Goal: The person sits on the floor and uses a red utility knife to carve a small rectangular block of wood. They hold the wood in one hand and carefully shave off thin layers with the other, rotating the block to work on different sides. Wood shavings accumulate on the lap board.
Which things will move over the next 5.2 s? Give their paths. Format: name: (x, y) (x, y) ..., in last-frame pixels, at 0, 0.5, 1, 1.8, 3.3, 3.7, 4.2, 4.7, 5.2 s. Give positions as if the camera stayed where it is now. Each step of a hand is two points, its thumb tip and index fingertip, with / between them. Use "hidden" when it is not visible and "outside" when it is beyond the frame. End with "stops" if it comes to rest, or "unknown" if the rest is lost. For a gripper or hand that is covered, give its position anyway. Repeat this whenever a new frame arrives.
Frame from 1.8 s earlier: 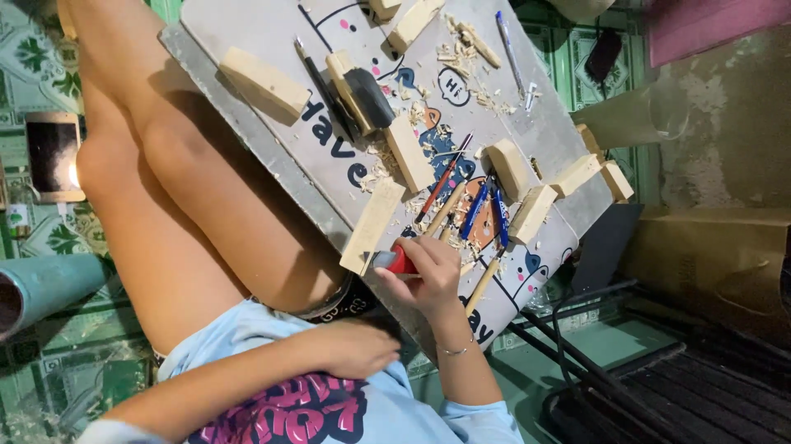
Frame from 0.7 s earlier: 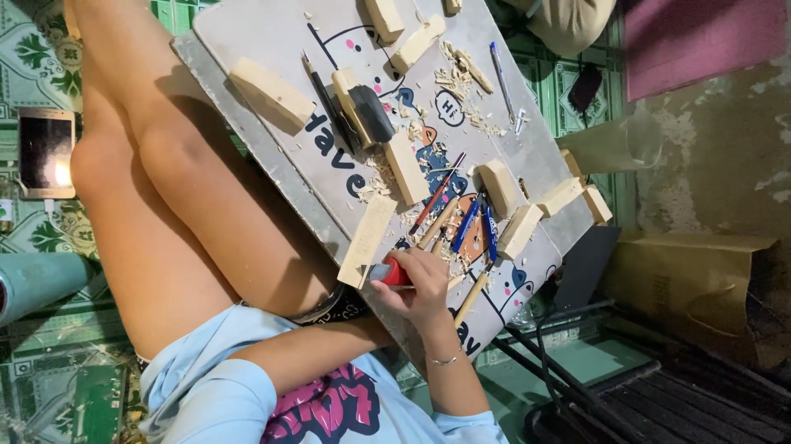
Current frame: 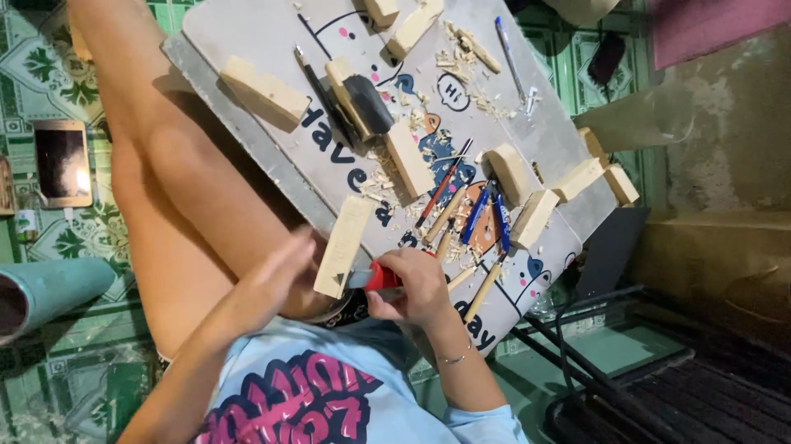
small rectangular wood block: (344, 247) (320, 261) (315, 269) (311, 273) (314, 286) (319, 286) (319, 292) (322, 294) (323, 300)
red utility knife: (377, 277) (357, 287) (356, 295) (357, 288) (358, 291) (363, 285) (363, 289) stops
left hand: (313, 270)/(335, 256) (306, 238)/(337, 193) (291, 249)/(325, 208) (287, 255)/(312, 211) (301, 275)/(320, 229) (306, 277)/(323, 229) (310, 276)/(343, 237) (309, 283)/(336, 238) (311, 294)/(333, 244)
right hand: (364, 290)/(377, 257) (349, 303)/(354, 263) (340, 319)/(356, 271) (339, 310)/(357, 263) (339, 308)/(359, 269) (343, 302)/(363, 264) (345, 302)/(367, 264) (344, 302)/(367, 264) (344, 308)/(367, 269)

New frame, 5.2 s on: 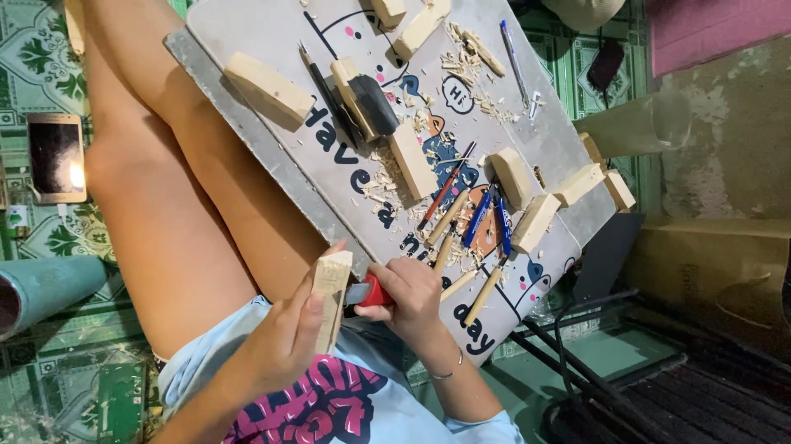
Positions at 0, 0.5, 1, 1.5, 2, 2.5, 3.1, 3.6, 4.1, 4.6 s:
small rectangular wood block: (329, 300) (332, 296) (331, 295) (331, 289) (344, 310) (335, 299) (324, 292) (325, 291) (297, 286) (282, 268)
red utility knife: (370, 292) (372, 288) (372, 285) (371, 277) (431, 224) (416, 235) (403, 276) (409, 270) (381, 300) (363, 308)
left hand: (317, 294)/(339, 243) (324, 298)/(332, 242) (322, 300)/(329, 242) (323, 294)/(331, 239) (337, 306)/(362, 297) (333, 301)/(348, 264) (345, 312)/(314, 275) (315, 306)/(300, 280) (290, 281)/(273, 249) (295, 254)/(284, 248)
right hand: (349, 308)/(372, 269) (351, 304)/(370, 268) (350, 301)/(366, 269) (352, 290)/(368, 260) (426, 227)/(414, 218) (411, 244)/(405, 225) (364, 310)/(367, 274) (387, 307)/(375, 257) (371, 319)/(352, 269) (349, 325)/(347, 269)

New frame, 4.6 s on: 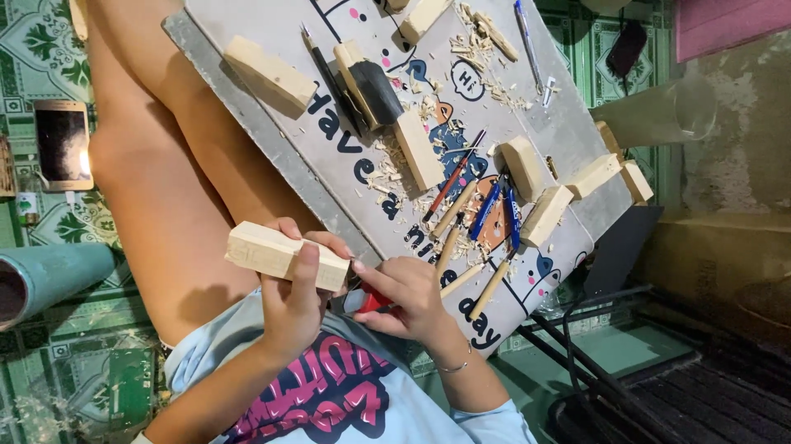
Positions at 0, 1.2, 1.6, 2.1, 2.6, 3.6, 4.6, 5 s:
small rectangular wood block: (288, 258) (287, 258) (279, 259) (278, 258) (270, 277) (305, 304) (357, 276) (330, 260)
red utility knife: (368, 300) (365, 293) (359, 291) (359, 289) (411, 284) (402, 283) (407, 252) (428, 244)
left hand: (301, 244)/(290, 237) (290, 241)/(295, 239) (282, 242)/(288, 242) (275, 237)/(283, 237) (285, 264)/(274, 257) (337, 292)/(305, 283) (360, 270)/(356, 224) (320, 225)/(338, 206)
right hand: (354, 317)/(353, 261) (351, 309)/(362, 271) (344, 308)/(357, 270) (343, 304)/(357, 267) (374, 294)/(385, 268) (363, 295)/(366, 286) (370, 263)/(384, 261) (391, 239)/(390, 236)

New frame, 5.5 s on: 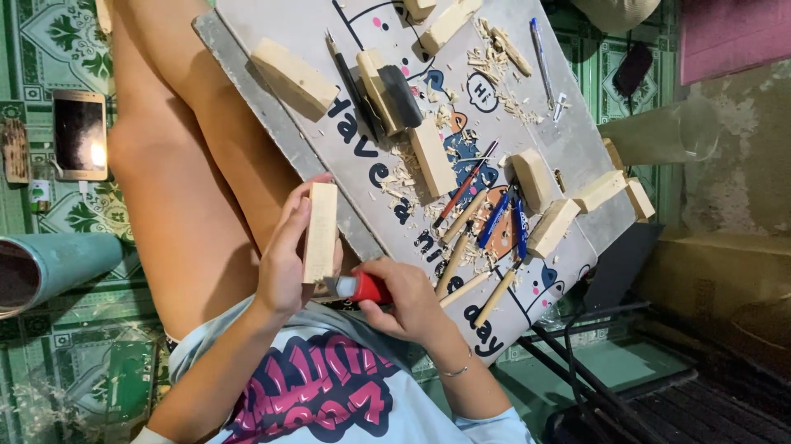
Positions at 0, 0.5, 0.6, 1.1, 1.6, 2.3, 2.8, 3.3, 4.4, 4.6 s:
small rectangular wood block: (321, 232) (320, 231) (321, 232) (329, 235) (327, 239) (334, 274) (374, 263) (362, 249) (20, 121) (0, 119)
red utility knife: (361, 287) (358, 291) (359, 291) (357, 296) (353, 300) (431, 285) (440, 251) (432, 246) (421, 238) (419, 241)
left hand: (304, 200)/(327, 173) (309, 203)/(331, 176) (311, 203)/(334, 177) (313, 207)/(344, 169) (314, 212)/(347, 177) (336, 240)/(383, 252) (322, 241)/(370, 227) (350, 274)/(346, 224) (8, 160)/outside outside
right hand: (359, 301)/(356, 265) (349, 308)/(355, 269) (350, 307)/(355, 268) (345, 309)/(361, 271) (337, 315)/(358, 275) (388, 310)/(409, 265) (399, 259)/(405, 243) (414, 246)/(407, 238) (405, 231)/(394, 224) (402, 233)/(392, 226)

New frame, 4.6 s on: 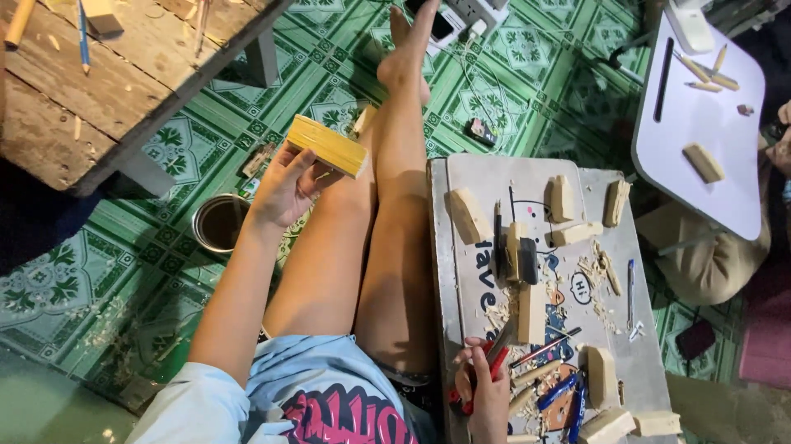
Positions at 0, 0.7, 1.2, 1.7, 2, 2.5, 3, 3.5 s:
small rectangular wood block: (328, 146) (327, 144) (326, 143) (329, 146) (334, 141) (388, 189) (447, 348) (450, 358)
red utility knife: (487, 364) (485, 363) (484, 362) (480, 357) (481, 357) (478, 354) (474, 347) (477, 343)
left hand: (307, 155)/(317, 137) (308, 142)/(339, 121) (302, 140)/(337, 124) (305, 144)/(337, 123) (311, 138)/(341, 113) (361, 197)/(371, 172) (424, 375)/(420, 315) (429, 387)/(419, 332)
right hand: (478, 349)/(469, 339) (474, 353)/(464, 344) (472, 354)/(461, 343) (472, 347)/(458, 338) (467, 357)/(464, 350) (458, 350)/(463, 349) (453, 350)/(455, 343) (453, 345)/(456, 342)

